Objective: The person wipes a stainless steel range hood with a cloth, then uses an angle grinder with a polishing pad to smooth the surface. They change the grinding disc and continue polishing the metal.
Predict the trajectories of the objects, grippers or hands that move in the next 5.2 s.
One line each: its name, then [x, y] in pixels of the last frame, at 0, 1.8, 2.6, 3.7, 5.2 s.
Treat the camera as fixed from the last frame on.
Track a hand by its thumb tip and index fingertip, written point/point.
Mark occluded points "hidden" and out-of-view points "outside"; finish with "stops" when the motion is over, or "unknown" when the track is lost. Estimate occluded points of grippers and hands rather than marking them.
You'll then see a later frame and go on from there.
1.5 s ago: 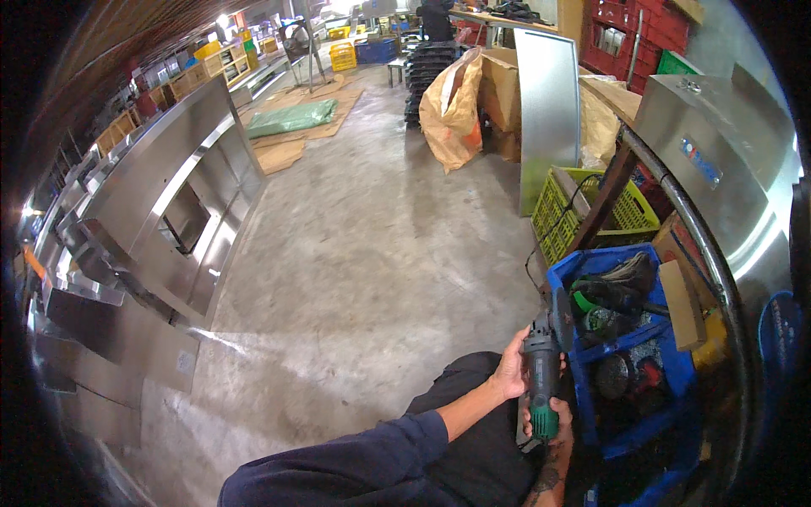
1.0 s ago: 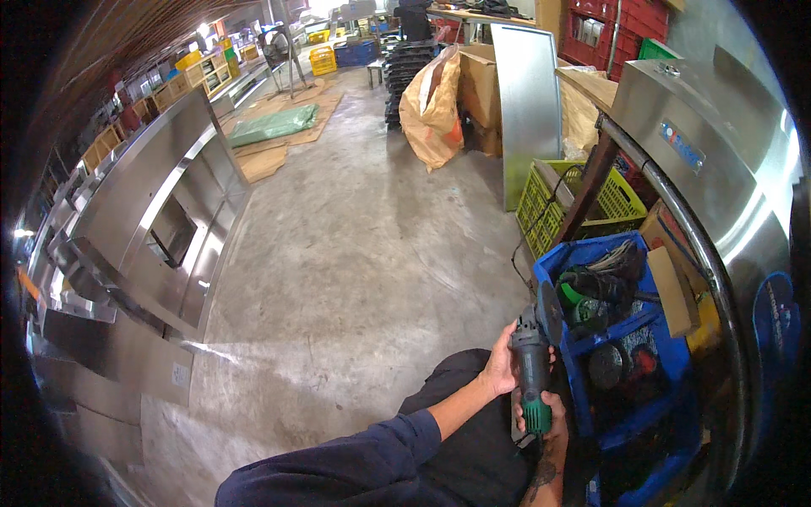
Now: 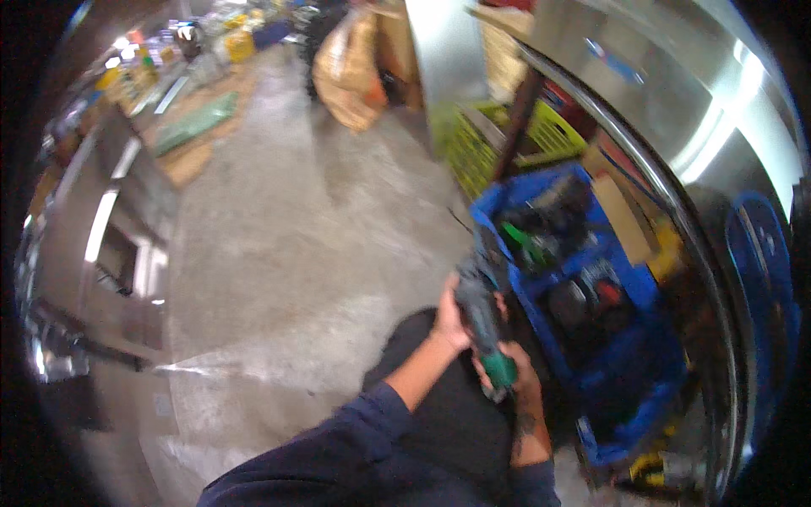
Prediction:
green and black angle grinder: [483, 322] [466, 330] [470, 324] [469, 327] [463, 313]
large dark sanding disc with blue rim: [489, 257] [451, 255] [457, 252] [455, 258] hidden
left hand: [450, 273]/[493, 285] [420, 276]/[465, 284] [419, 272]/[467, 284] [427, 276]/[470, 277] [448, 271]/[479, 267]
right hand: [505, 342]/[479, 354] [466, 254]/[460, 251] [485, 252]/[474, 235] [498, 249]/[491, 263] [586, 388]/[594, 383]

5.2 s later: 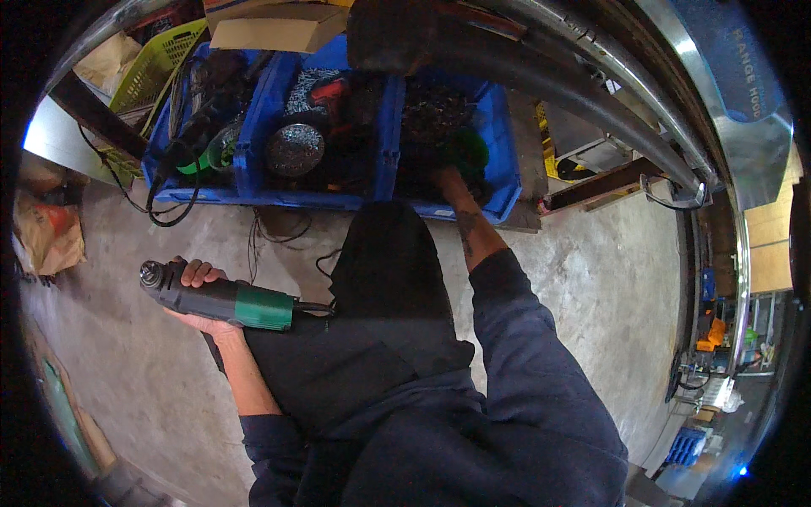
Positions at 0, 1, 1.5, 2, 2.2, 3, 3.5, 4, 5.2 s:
green and black angle grinder: [218, 299] [224, 285] [213, 286] [242, 280] [253, 277] [265, 278] [265, 276] stops
small gray polishing disc: hidden hidden hidden [343, 168] [211, 210] [223, 209] [229, 204] stops
left hand: [169, 295]/[178, 257] [163, 292]/[184, 253] [168, 284]/[192, 248] [186, 265]/[224, 229] [196, 258]/[239, 226] [215, 247]/[266, 222] [215, 243]/[265, 223] [221, 239]/[271, 229] [225, 238]/[274, 235]
right hand: [424, 175]/[428, 163] [484, 185]/[485, 185] [483, 181]/[488, 178] [352, 154]/[352, 129] [213, 195]/[211, 171] [219, 195]/[217, 175] [272, 157]/[269, 136] [226, 179]/[221, 168] [224, 191]/[218, 185]

